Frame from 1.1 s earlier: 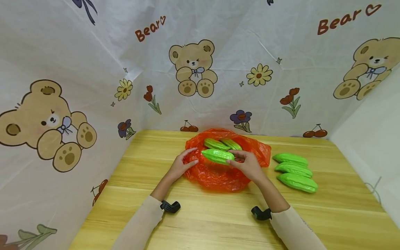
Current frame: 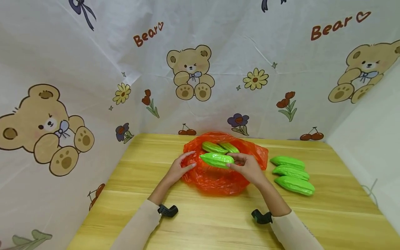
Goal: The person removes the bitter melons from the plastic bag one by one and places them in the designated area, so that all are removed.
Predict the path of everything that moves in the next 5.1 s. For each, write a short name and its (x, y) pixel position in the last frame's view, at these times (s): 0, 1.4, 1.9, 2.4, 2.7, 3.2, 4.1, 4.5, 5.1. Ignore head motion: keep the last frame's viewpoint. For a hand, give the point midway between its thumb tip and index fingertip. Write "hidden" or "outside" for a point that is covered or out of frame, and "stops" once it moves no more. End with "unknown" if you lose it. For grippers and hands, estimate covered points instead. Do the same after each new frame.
green bitter melon: (217, 160) (217, 159) (216, 160) (217, 158) (221, 157) (226, 161) (239, 168) (240, 169) (242, 170)
right hand: (229, 160) (230, 160) (229, 160) (231, 158) (234, 158) (240, 161) (253, 168) (254, 169) (256, 171)

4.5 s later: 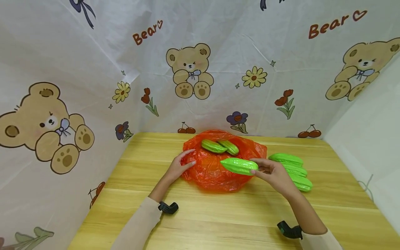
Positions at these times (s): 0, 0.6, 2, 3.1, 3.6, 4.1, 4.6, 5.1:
green bitter melon: (239, 166) (241, 167) (251, 169) (263, 176) (268, 180) (273, 185) (278, 189) (284, 191)
right hand: (253, 167) (255, 168) (265, 170) (279, 177) (283, 181) (288, 187) (294, 191) (300, 192)

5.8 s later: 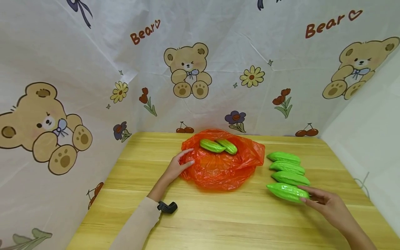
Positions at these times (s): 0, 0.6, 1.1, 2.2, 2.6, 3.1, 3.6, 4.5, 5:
right hand: (303, 192) (306, 196) (306, 197) (308, 199) (308, 199) (309, 199) (317, 196) (300, 188) (283, 182)

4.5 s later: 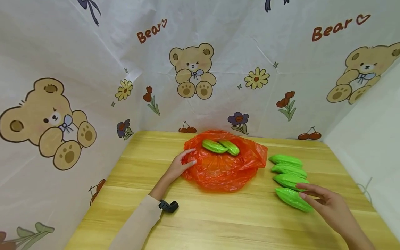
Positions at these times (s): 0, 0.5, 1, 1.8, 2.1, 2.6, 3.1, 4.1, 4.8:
right hand: (302, 191) (286, 184) (272, 176) (255, 166) (249, 162) (242, 159) (238, 152) (238, 148) (238, 147)

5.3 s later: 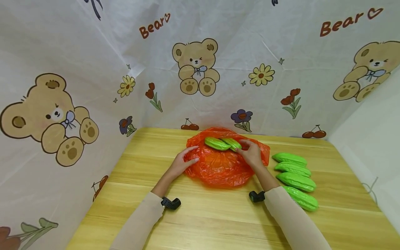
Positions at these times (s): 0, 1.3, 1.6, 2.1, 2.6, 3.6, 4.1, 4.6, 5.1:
green bitter melon: (232, 144) (231, 144) (231, 144) (231, 144) (231, 145) (229, 149) (229, 150) (230, 152) (232, 156)
right hand: (241, 145) (239, 146) (238, 146) (238, 146) (238, 147) (239, 151) (239, 153) (241, 155) (243, 159)

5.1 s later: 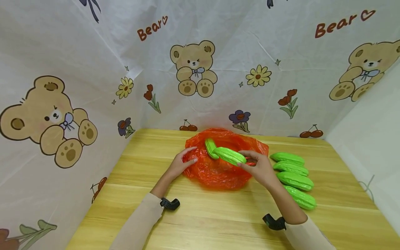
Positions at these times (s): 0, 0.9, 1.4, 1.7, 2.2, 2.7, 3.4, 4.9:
green bitter melon: (230, 156) (237, 165) (241, 171) (244, 175) (253, 179) (258, 183) (268, 189) (289, 200)
right hand: (241, 159) (249, 169) (254, 174) (258, 177) (267, 182) (273, 186) (284, 192) (306, 202)

